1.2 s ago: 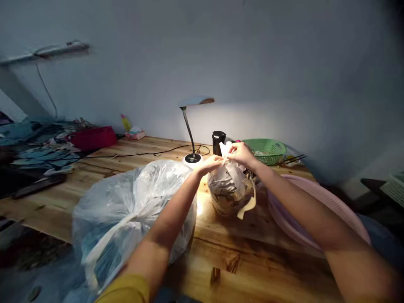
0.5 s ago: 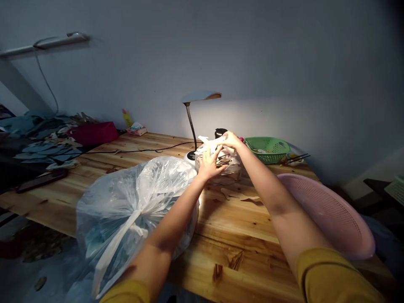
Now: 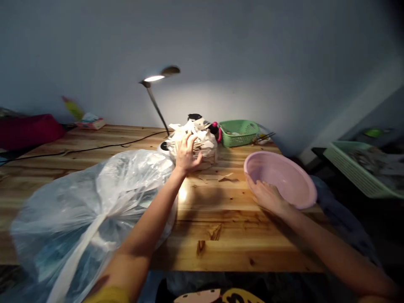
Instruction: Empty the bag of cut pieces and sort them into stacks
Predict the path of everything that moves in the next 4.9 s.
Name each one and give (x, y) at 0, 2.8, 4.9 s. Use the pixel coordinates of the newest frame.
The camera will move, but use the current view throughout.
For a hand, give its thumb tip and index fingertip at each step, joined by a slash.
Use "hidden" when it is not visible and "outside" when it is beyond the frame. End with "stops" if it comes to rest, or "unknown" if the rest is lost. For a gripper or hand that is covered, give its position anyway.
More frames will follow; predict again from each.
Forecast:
large translucent plastic bag: (98, 215) (115, 221) (120, 220)
left hand: (203, 153)/(199, 140) (91, 248)/(92, 223) outside
right hand: (253, 191)/(248, 175) (128, 223)/(142, 227) (191, 190)/(193, 188)

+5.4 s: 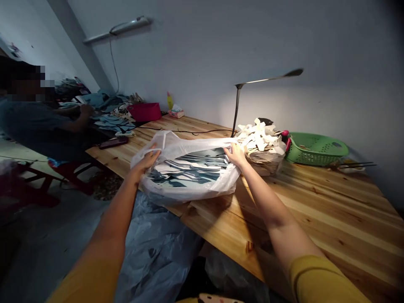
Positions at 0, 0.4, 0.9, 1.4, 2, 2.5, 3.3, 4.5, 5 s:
large translucent plastic bag: (186, 170) (190, 184) (188, 191) (188, 194) (194, 187) stops
stack of curved cut pieces: hidden hidden hidden hidden (277, 229) (277, 229) outside outside outside
stack of curved cut pieces: hidden hidden hidden hidden (266, 209) (266, 209) (290, 210) (298, 184) (293, 182)
thin bunch of white cut pieces: hidden hidden hidden hidden hidden hidden hidden (262, 225) (381, 254)
left hand: (160, 150)/(157, 152) (154, 187)/(154, 185) (138, 214)/(145, 213) (204, 224)/(208, 207) (207, 225)/(206, 207) (284, 260)/(281, 233) (293, 234)/(296, 217) (297, 195)/(292, 190) (292, 192)/(285, 188)
right hand: (224, 149)/(227, 145) (232, 184)/(230, 175) (219, 196)/(223, 172) (222, 175)/(216, 171) (344, 231)/(331, 213) (339, 271)/(340, 261) (396, 280)/outside (271, 221)/(259, 204) (376, 274)/(391, 274)

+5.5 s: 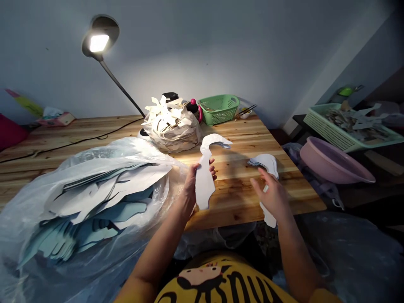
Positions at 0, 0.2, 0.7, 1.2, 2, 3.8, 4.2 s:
large translucent plastic bag: (92, 206) (92, 206) (92, 206) (112, 200) (96, 206) (95, 210) (95, 210)
thick bunch of white and blue cut pieces: hidden hidden hidden (118, 161) hidden (170, 211) (177, 210)
left hand: (203, 164)/(213, 162) (214, 175)/(213, 174) (126, 202)/(121, 182) (109, 176)/(106, 153) unknown
right hand: (251, 180)/(257, 169) (228, 183)/(231, 171) (179, 198)/(175, 191) (142, 150)/(136, 134) (153, 136)/(148, 136) unknown

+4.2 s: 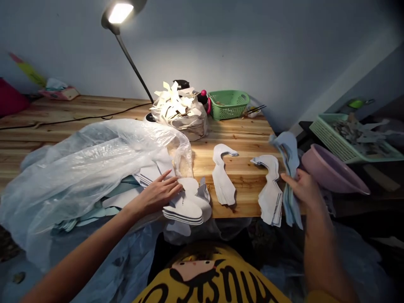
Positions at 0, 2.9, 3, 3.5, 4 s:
bunch of blue cut pieces: (290, 175) (302, 192) stops
thick bunch of white and blue cut pieces: (180, 197) (218, 173) (218, 173) (211, 174) (196, 181)
left hand: (173, 191)/(182, 190) (213, 174)/(207, 169) (212, 174)/(206, 169) (205, 161)/(204, 162) (191, 166)/(188, 161)
right hand: (280, 175)/(282, 174) (251, 162)/(234, 165) (251, 163)/(233, 168) (226, 161)/(222, 165) (206, 163)/(209, 162)

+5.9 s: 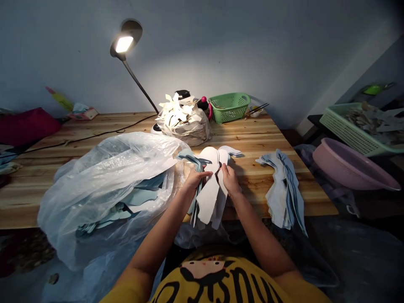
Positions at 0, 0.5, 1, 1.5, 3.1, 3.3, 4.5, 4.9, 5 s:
thick bunch of white and blue cut pieces: (206, 185) (205, 174) (209, 180) (202, 179) (198, 185) (200, 194) (207, 209) (207, 213) (208, 215)
small bunch of white cut pieces: (210, 187) (234, 177) (281, 185) (281, 190) stops
left hand: (215, 172)/(208, 169) (218, 170)/(213, 166) (217, 184)/(209, 174) (207, 164)/(207, 169) (205, 183)/(200, 185) (203, 188)/(200, 193) (199, 200)/(196, 189) (204, 201)/(200, 190) (206, 200)/(202, 189)
right hand: (222, 162)/(221, 171) (234, 165)/(245, 154) (272, 175)/(292, 164) (219, 178)/(220, 166) (215, 173)/(210, 173) (208, 174)/(205, 178) (201, 186)/(203, 187) (198, 189)/(203, 193) (198, 190)/(202, 195)

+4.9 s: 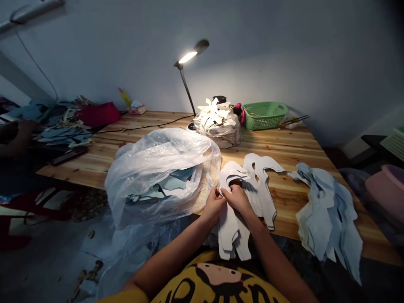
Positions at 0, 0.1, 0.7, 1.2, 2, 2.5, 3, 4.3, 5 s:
thick bunch of white and blue cut pieces: (231, 212) (231, 214) (260, 184) (222, 183) stops
flat bunch of white cut pieces: hidden hidden hidden (156, 163) (156, 159) (158, 159) (150, 159) (232, 174) (232, 174)
left hand: (228, 200)/(226, 190) (231, 200)/(228, 190) (163, 171)/(161, 160) (140, 197)/(137, 183) (138, 193)/(142, 177) (129, 195)/(142, 177) unknown
right hand: (222, 188)/(226, 194) (223, 189)/(226, 196) (264, 170)/(277, 177) (182, 185)/(183, 183) (173, 156)/(172, 157) (174, 175)/(169, 168) (183, 168)/(176, 165) (244, 181)/(247, 175) (192, 141)/(190, 141)

